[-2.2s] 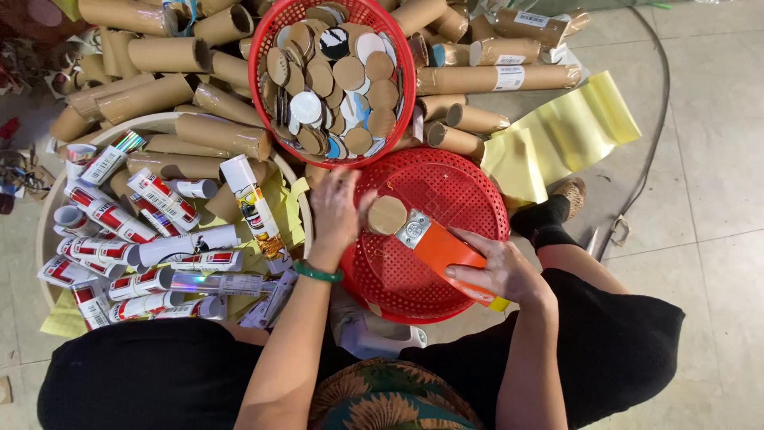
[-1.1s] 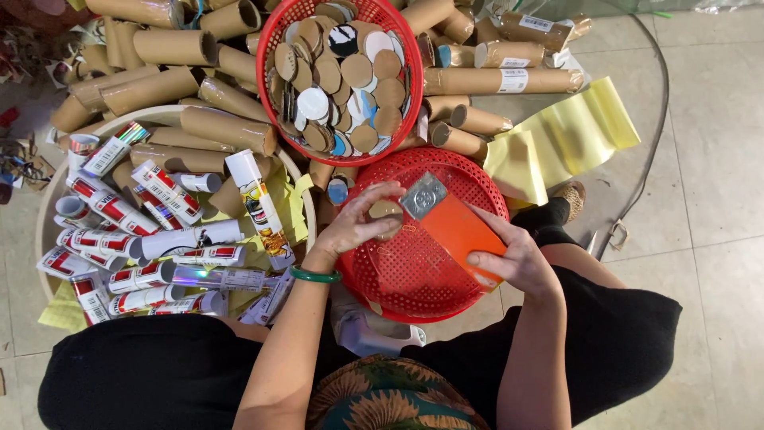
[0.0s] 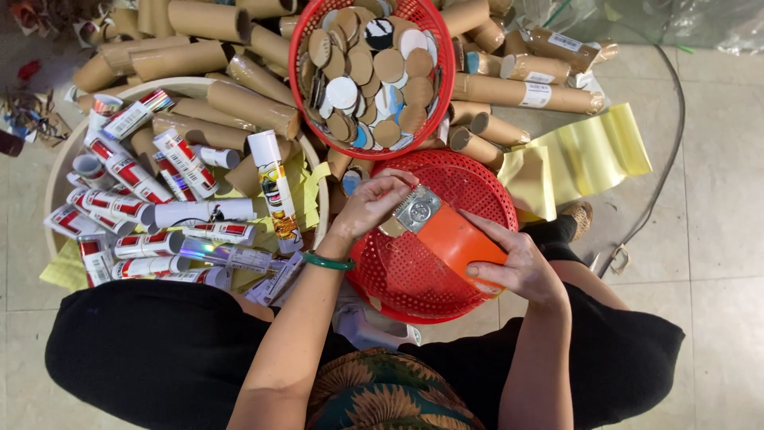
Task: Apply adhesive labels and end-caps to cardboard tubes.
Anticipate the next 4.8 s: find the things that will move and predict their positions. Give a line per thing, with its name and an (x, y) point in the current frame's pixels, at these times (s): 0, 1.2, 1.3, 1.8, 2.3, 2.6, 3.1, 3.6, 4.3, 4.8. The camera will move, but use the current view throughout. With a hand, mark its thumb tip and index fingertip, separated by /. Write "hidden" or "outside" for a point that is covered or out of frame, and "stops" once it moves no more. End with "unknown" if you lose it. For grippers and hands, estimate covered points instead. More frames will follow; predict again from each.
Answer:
orange tape dispenser: (454, 239) (487, 261) (482, 256) (461, 239) (466, 241) (469, 227) (448, 232) (440, 228) (438, 224) (448, 216)
cardboard tube with white label: (393, 223) (393, 223) (393, 223) (402, 205) (411, 207) (401, 198) (395, 202) (394, 206) (390, 202) (376, 198)
left hand: (406, 190)/(412, 195) (346, 175)/(347, 179) (353, 178)/(354, 189) (422, 206)/(405, 183) (434, 207)/(414, 186) (419, 198)/(394, 171) (415, 212)/(390, 183) (408, 200)/(398, 185) (411, 222)/(378, 194) (388, 200)/(371, 186)
right hand: (468, 271)/(464, 214) (504, 282)/(491, 237) (490, 275)/(483, 229) (464, 256)/(461, 214) (461, 257)/(464, 214) (441, 265)/(451, 208) (438, 241)/(461, 203) (434, 237)/(453, 203) (434, 234)/(449, 204) (447, 226)/(461, 202)

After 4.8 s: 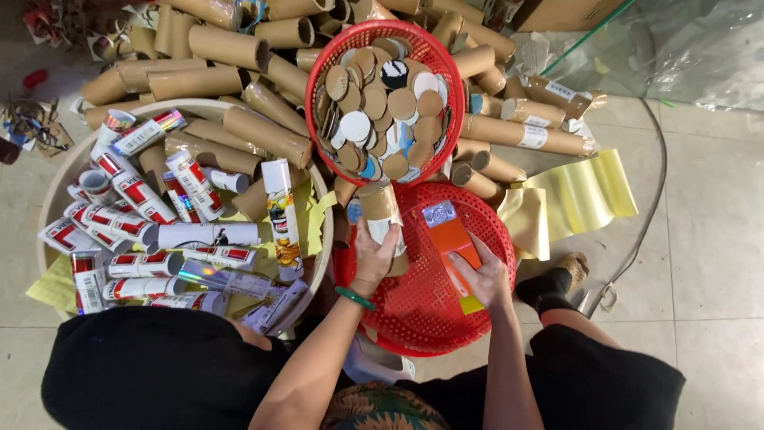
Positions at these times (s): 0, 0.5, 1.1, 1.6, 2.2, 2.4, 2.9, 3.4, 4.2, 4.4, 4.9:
orange tape dispenser: (452, 247) (461, 249) (458, 232) (463, 244) (460, 245) (472, 249) (468, 246) (490, 250) stops
cardboard tube with white label: (382, 225) (414, 202) (517, 109) (598, 146) (602, 187) stops
cardboard tube with taped end: (266, 136) (266, 136) (266, 136) (266, 136) (345, 138) (424, 186) (418, 214) (424, 231) (410, 245) (420, 247) (443, 247)
plain cardboard tube: (257, 199) (257, 199) (257, 199) (257, 199) (257, 199) (257, 199) (257, 199) (257, 199) (257, 199) (277, 210) (326, 178)
left hand: (395, 227)/(379, 213) (420, 213)/(414, 195) (338, 173)/(332, 167) (297, 153)/(315, 156) (345, 181)/(351, 179) (395, 227)/(407, 219) (402, 244)/(402, 247) (421, 252)/(385, 224) (326, 206)/(323, 200) (290, 208)/(274, 201) (298, 197)/(279, 186)
right hand: (452, 257)/(465, 234) (460, 253)/(469, 235) (444, 259)/(477, 222) (429, 269)/(453, 231) (443, 244)/(462, 222) (439, 239)/(459, 210) (436, 270)/(465, 232) (448, 257)/(480, 227) (413, 259)/(435, 218) (420, 259)/(444, 220) (426, 256)/(454, 223)

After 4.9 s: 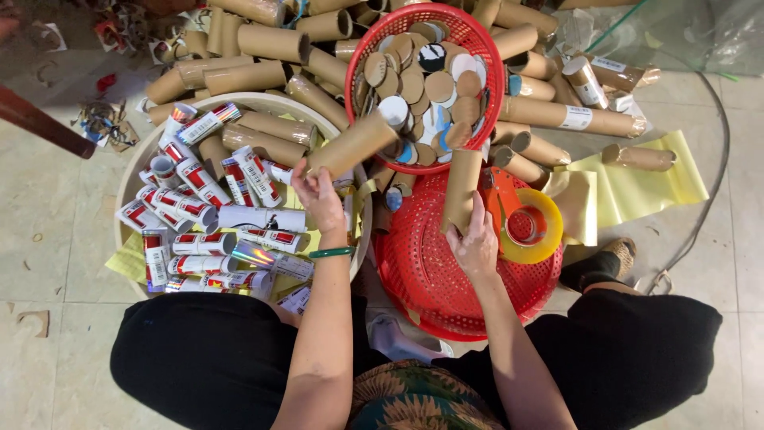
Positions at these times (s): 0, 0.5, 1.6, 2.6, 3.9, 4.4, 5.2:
orange tape dispenser: (517, 219) (517, 219) (519, 219) (531, 207) (517, 204) stops
cardboard tube with taped end: (461, 191) (482, 187) (480, 175) stops
plain cardboard tube: (351, 146) (417, 190) (442, 202) (445, 212) (433, 209) stops
white round end-cap: (393, 111) (393, 111) (393, 111) (393, 111) (393, 111) (390, 112) (442, 184)
left hand: (327, 172)/(309, 162) (377, 180)/(375, 168) (450, 225)/(441, 183) (454, 233)/(451, 194) (442, 238)/(435, 187) (389, 141)/(372, 122) (423, 176)/(421, 175)
right hand: (451, 227)/(479, 192) (464, 211)/(474, 191) (470, 243)/(517, 201) (523, 224)/(543, 196) (509, 222)/(529, 194) (504, 223)/(523, 195) (509, 220)/(529, 192)

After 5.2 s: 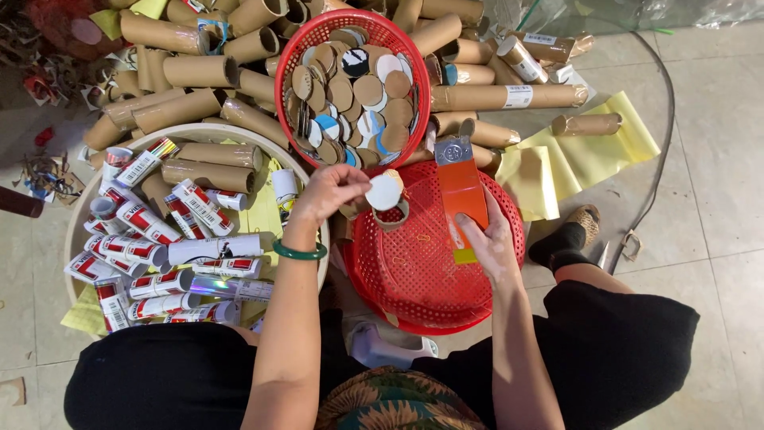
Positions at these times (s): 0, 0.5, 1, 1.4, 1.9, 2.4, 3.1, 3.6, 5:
orange tape dispenser: (461, 197) (465, 203) (458, 219) (440, 237) (476, 265) (443, 252) (445, 247) (456, 237) (462, 228)
white round end-cap: (383, 192) (391, 209) (385, 216) (385, 216) (385, 216) (381, 213) (376, 212) (381, 209) (398, 210)
left hand: (367, 186)/(366, 184) (379, 199)/(376, 197) (382, 174)/(391, 180) (396, 176)/(406, 177) (345, 179)/(348, 182) (368, 199)/(368, 192) (392, 222)/(374, 192) (385, 225)/(388, 187) (401, 235)/(389, 183)
right hand: (457, 217)/(475, 184) (461, 221)/(477, 187) (472, 248)/(478, 204) (457, 275)/(459, 219) (494, 286)/(486, 247) (438, 266)/(454, 225) (433, 277)/(448, 228) (450, 258)/(475, 212) (475, 254)/(483, 212)

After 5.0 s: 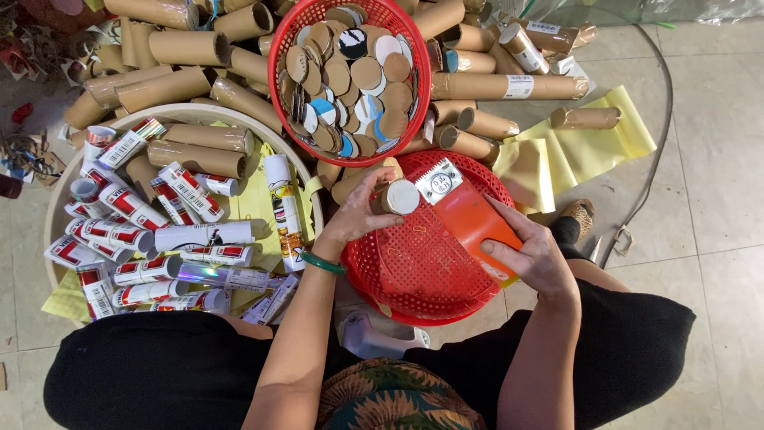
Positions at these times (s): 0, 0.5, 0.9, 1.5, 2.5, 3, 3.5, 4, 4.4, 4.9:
orange tape dispenser: (468, 217) (468, 217) (468, 217) (467, 237) (452, 241) (456, 231) (483, 215) stops
plain cardboard tube: (396, 199) (399, 202) (396, 198) (398, 200) (395, 199) (402, 195) (383, 200) (408, 234) (399, 211) (389, 221)
white round end-cap: (402, 197) (402, 198) (399, 194) (403, 196) (400, 194) (407, 189) (366, 179) hidden hidden hidden
left hand: (404, 224)/(393, 170) (405, 222)/(400, 178) (405, 225)/(398, 174) (404, 178)/(409, 162) (385, 180)/(378, 192) (415, 187)/(410, 174) (386, 179)/(364, 158) (380, 180)/(389, 171) (401, 182)/(385, 167) (382, 190)/(377, 189)
right hand: (481, 244)/(490, 202) (481, 244)/(490, 199) (482, 244)/(491, 200) (496, 272)/(485, 217) (458, 251)/(460, 219) (444, 258)/(461, 208) (449, 234)/(467, 209) (423, 265)/(436, 228) (392, 244)/(417, 197) (387, 250)/(401, 219)

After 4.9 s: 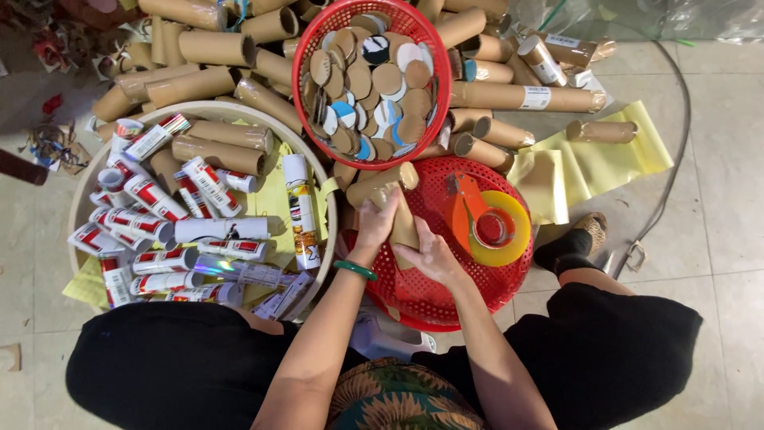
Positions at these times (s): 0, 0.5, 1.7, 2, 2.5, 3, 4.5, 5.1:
plain cardboard tube: (400, 221) (412, 225) (417, 228) (419, 226) (420, 229) hidden (426, 240) (426, 240)
long white label roll with cartoon print: (301, 211) (301, 211) (290, 131) (303, 150) (303, 150) (303, 150) (303, 150) hidden
yellow label sheet: hidden hidden (294, 211) (296, 203) (346, 231) (416, 198) (435, 206) (317, 102)
folded yellow label sheet: hidden hidden hidden hidden hidden hidden (447, 196) (470, 194)
left hand: (395, 190)/(389, 189) (385, 192)/(382, 212) (303, 176)/(290, 165) (303, 194)/(290, 186) (353, 178)/(346, 180) (391, 168)/(397, 175) (429, 198)/(438, 197) (283, 158)/(281, 153)
right hand: (396, 249)/(412, 219) (413, 248)/(436, 226) (416, 248)/(436, 212) (418, 243)/(438, 207) (408, 229)/(425, 194) (445, 203)/(438, 198) (454, 206)/(455, 187) (483, 201)/(481, 192)

